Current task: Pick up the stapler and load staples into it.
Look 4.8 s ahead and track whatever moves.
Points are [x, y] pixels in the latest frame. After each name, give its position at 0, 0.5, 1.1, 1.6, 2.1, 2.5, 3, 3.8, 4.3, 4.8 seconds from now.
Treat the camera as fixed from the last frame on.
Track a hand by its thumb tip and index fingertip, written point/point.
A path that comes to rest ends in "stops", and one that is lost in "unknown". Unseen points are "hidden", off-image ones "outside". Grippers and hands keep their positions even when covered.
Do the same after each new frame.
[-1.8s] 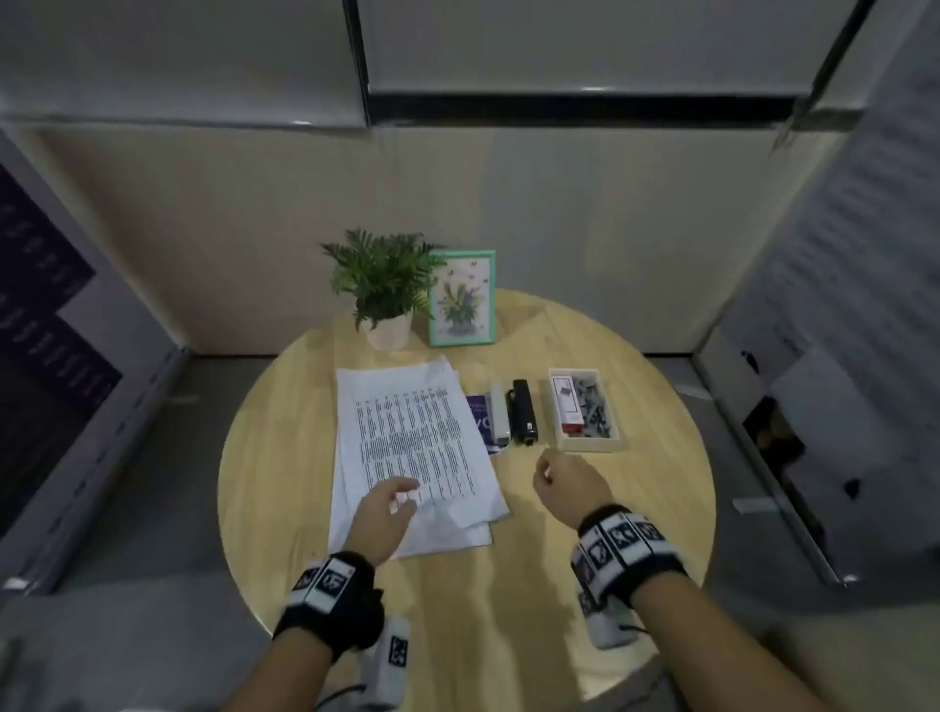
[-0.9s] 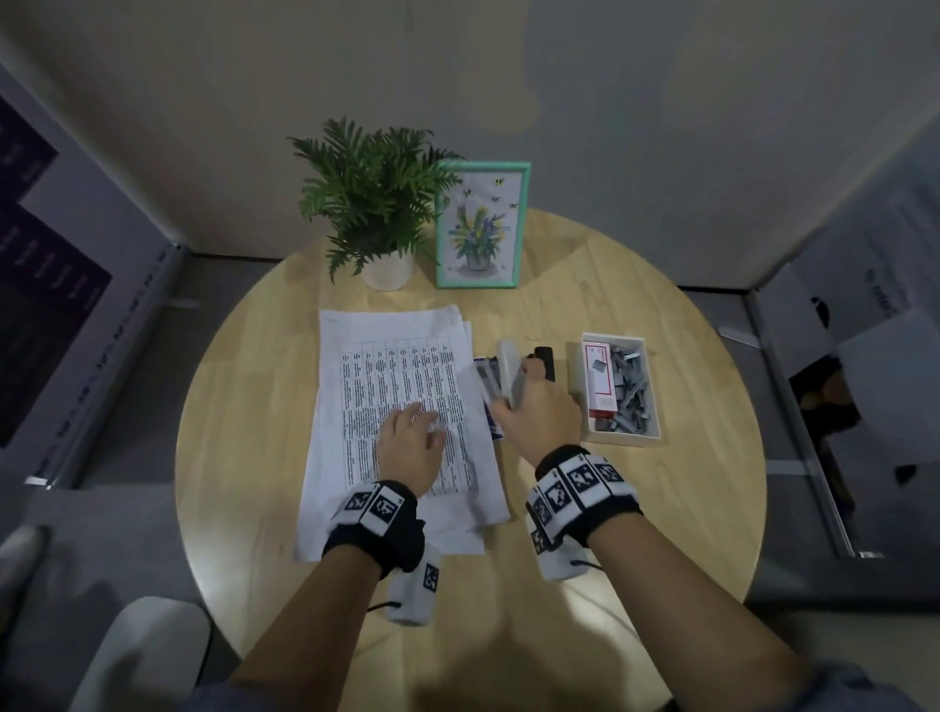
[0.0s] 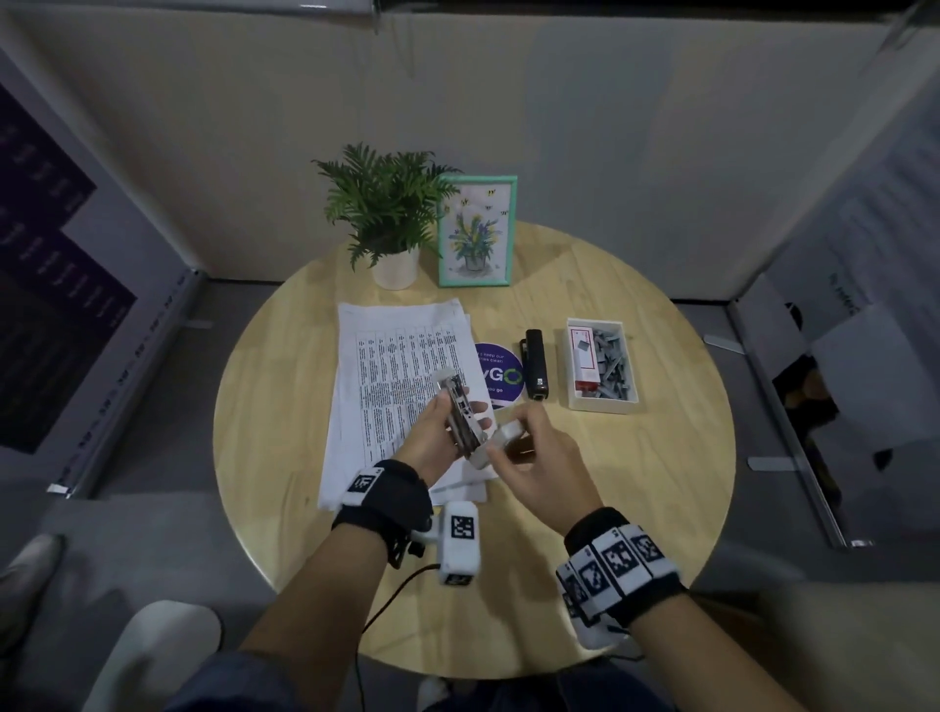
light grey stapler: [479, 433] [480, 428] [488, 400] [499, 386] [497, 402] [498, 431] [503, 446] [509, 436] [506, 436] [484, 414]
strip of staples: hidden hidden hidden hidden [576, 318] [507, 349] [509, 360] [498, 364] [501, 368] hidden
left hand: [442, 389]/[472, 391] [426, 375]/[459, 380] [483, 372]/[482, 366] [493, 357]/[498, 357] [506, 387]/[509, 370] [511, 411]/[515, 392] [513, 422]/[515, 403] [520, 412]/[522, 390] [500, 398]/[516, 396] [464, 391]/[479, 383]
right hand: [488, 446]/[504, 429] [502, 482]/[512, 449] [594, 380]/[591, 384] [609, 359]/[616, 370] [564, 323]/[572, 312] [512, 356]/[507, 346] [517, 365]/[512, 355] [509, 389]/[503, 368] [524, 374]/[507, 353] [500, 462]/[495, 408]

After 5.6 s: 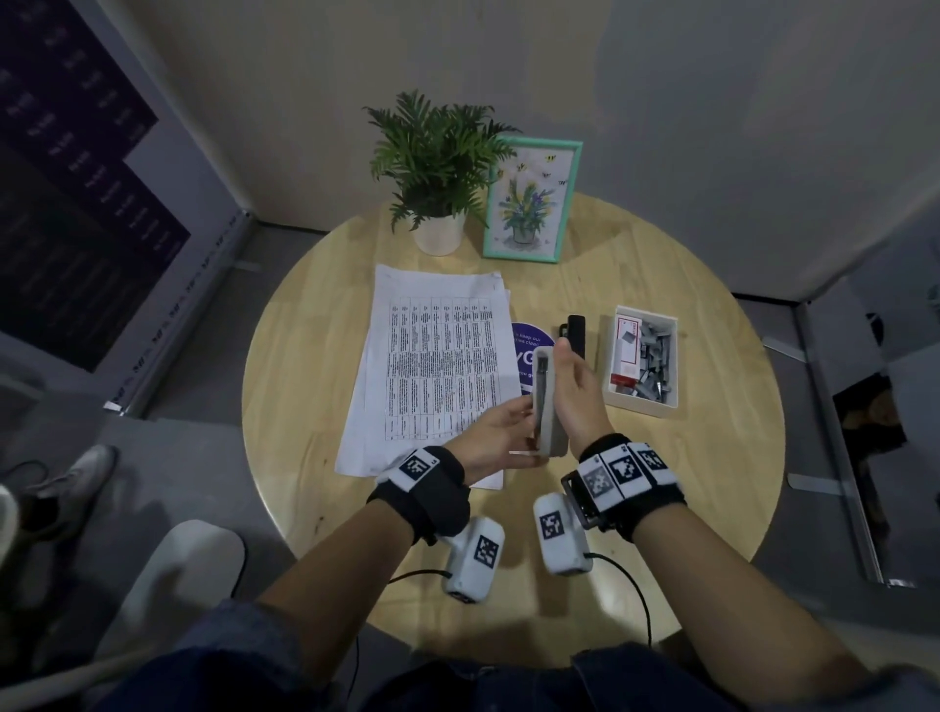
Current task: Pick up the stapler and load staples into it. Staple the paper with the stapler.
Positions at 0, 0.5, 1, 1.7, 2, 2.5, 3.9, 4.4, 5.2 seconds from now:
light grey stapler: [548, 401] [535, 354] [519, 364] [562, 370] [578, 380] [594, 401] stops
creased printed paper sheets: [438, 370] [447, 368] [455, 376] [460, 379] [444, 385] [437, 386] [440, 400] [435, 402] [439, 418]
left hand: [543, 417]/[560, 406] [426, 346]/[434, 335] [381, 352]/[366, 332] [480, 313]/[485, 316] [517, 354]/[535, 338] [537, 334]/[536, 345] [567, 356]/[564, 361] [573, 371]/[563, 364] [559, 369]/[563, 374]
right hand: [561, 337]/[534, 355] [522, 315]/[530, 344] [515, 387]/[522, 379] [537, 386]/[549, 352] [549, 385]/[560, 353] [602, 344]/[598, 413] [540, 410]/[587, 393] [539, 410]/[587, 397] [568, 380]/[585, 405]

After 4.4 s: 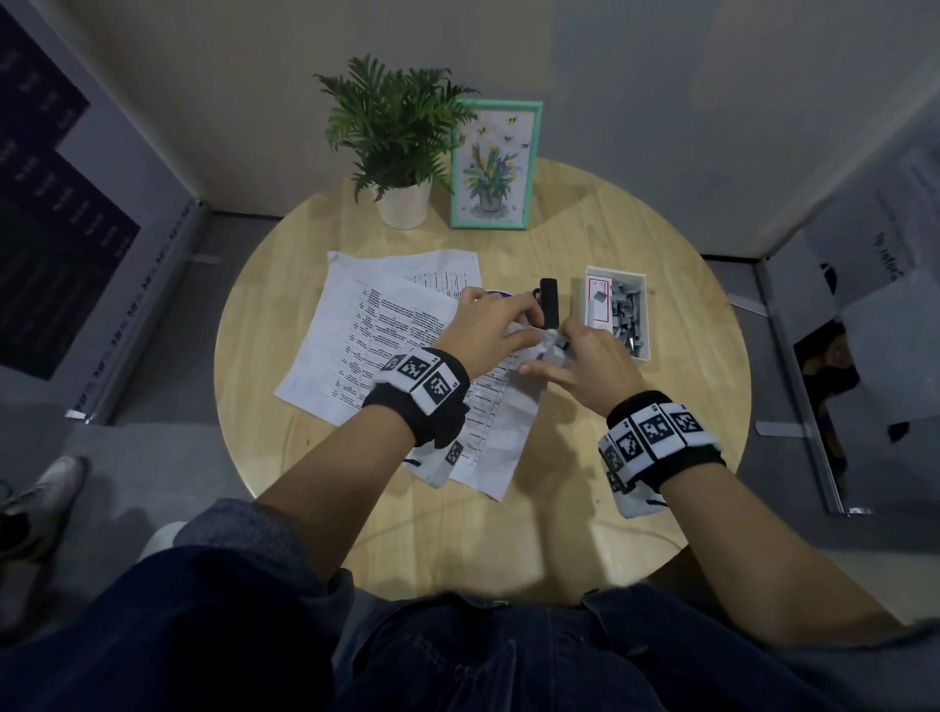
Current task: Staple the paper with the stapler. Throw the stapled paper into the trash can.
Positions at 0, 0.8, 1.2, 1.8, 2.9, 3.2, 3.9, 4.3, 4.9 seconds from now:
light grey stapler: [561, 352] [565, 348] [567, 346] [579, 338] hidden hidden [522, 330] stops
creased printed paper sheets: [414, 373] [420, 389] [415, 384] [435, 374] [419, 323] [405, 312] [483, 250] [559, 260] [566, 252]
left hand: [548, 328]/[538, 323] [534, 328]/[538, 333] [515, 327]/[528, 326] [513, 294]/[516, 278] [373, 281]/[381, 250] [368, 271]/[384, 248] [491, 147]/[496, 166] [563, 11]/[580, 45] [568, 10]/[580, 19]
right hand: [517, 369]/[563, 353] [544, 337]/[562, 361] [541, 338]/[572, 353] [548, 336]/[561, 326] [516, 299]/[525, 300] [511, 293]/[517, 296] [564, 173]/[563, 167] [668, 106]/[678, 118] [641, 169]/[644, 162]

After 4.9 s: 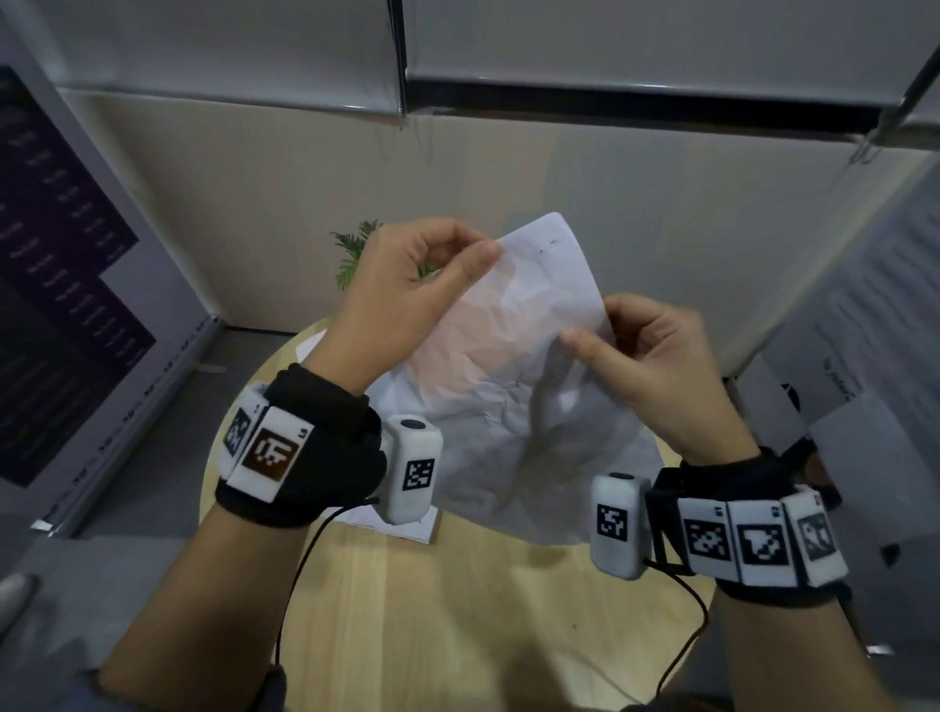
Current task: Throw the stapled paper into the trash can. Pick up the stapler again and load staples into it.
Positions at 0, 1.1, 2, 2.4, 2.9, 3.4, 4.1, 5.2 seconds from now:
black stapler: [521, 421] [521, 421] [521, 421] [521, 421] [521, 421] [521, 421] [520, 423] [483, 435]
creased printed paper sheets: [507, 389] [133, 410] [242, 482] [284, 524] hidden hidden hidden hidden
left hand: [498, 241]/[505, 247] [52, 406]/[66, 385] unknown
right hand: [559, 332]/[560, 327] [233, 392]/[224, 391] [231, 548]/[247, 523] [262, 580]/[283, 572] [149, 525]/[142, 501] [412, 514]/[399, 476] [524, 413]/[538, 394] [491, 442]/[495, 425]

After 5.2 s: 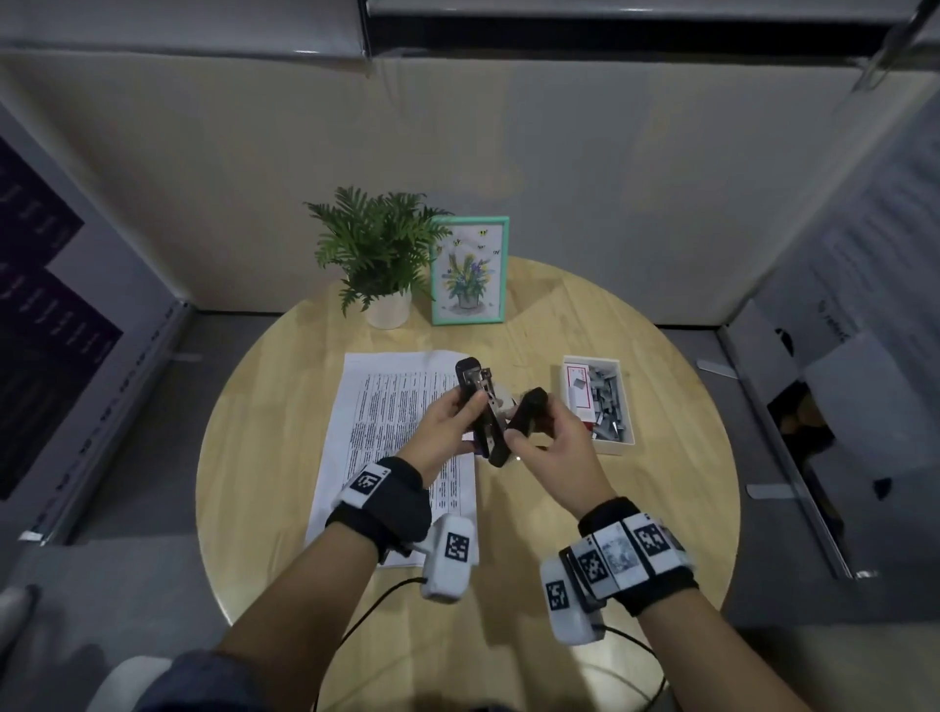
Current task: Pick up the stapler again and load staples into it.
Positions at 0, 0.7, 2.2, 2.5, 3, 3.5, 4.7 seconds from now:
black stapler: [496, 420] [469, 428] [495, 419] [482, 425] [480, 429] [491, 427] [504, 451]
left hand: [485, 391]/[497, 390] [443, 363]/[464, 371] [498, 387]/[522, 430] [489, 377]/[512, 410] [486, 383]/[485, 389] [498, 380]/[497, 384] [519, 409]/[519, 399]
right hand: [508, 429]/[511, 410] [483, 520]/[478, 480] [493, 465]/[502, 424] [491, 485]/[493, 470] [510, 509]/[494, 475] [605, 426]/[610, 431] [517, 364]/[510, 348]

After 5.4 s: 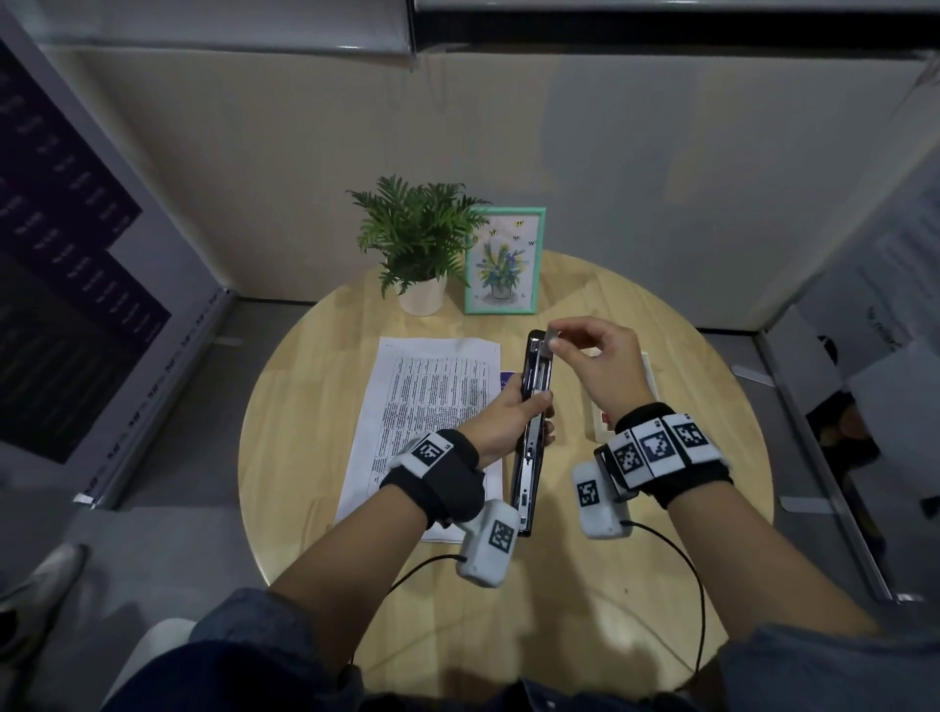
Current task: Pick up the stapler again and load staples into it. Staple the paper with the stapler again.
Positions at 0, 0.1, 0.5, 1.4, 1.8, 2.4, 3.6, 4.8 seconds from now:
black stapler: [532, 433] [530, 433] [528, 433] [530, 436] [531, 437] [537, 438] [510, 414] [538, 454]
left hand: [549, 393]/[546, 386] [548, 392]/[546, 386] [545, 393]/[543, 387] [547, 397]/[546, 390] [549, 397]/[547, 390] [555, 396]/[552, 388] [502, 369]/[506, 377] [428, 438]/[445, 423]
right hand: [553, 340]/[549, 326] [552, 344]/[547, 330] [549, 348]/[544, 334] [554, 350]/[544, 340] [552, 350]/[545, 337] [562, 344]/[553, 333] [532, 438]/[521, 456] [510, 402]/[521, 432]

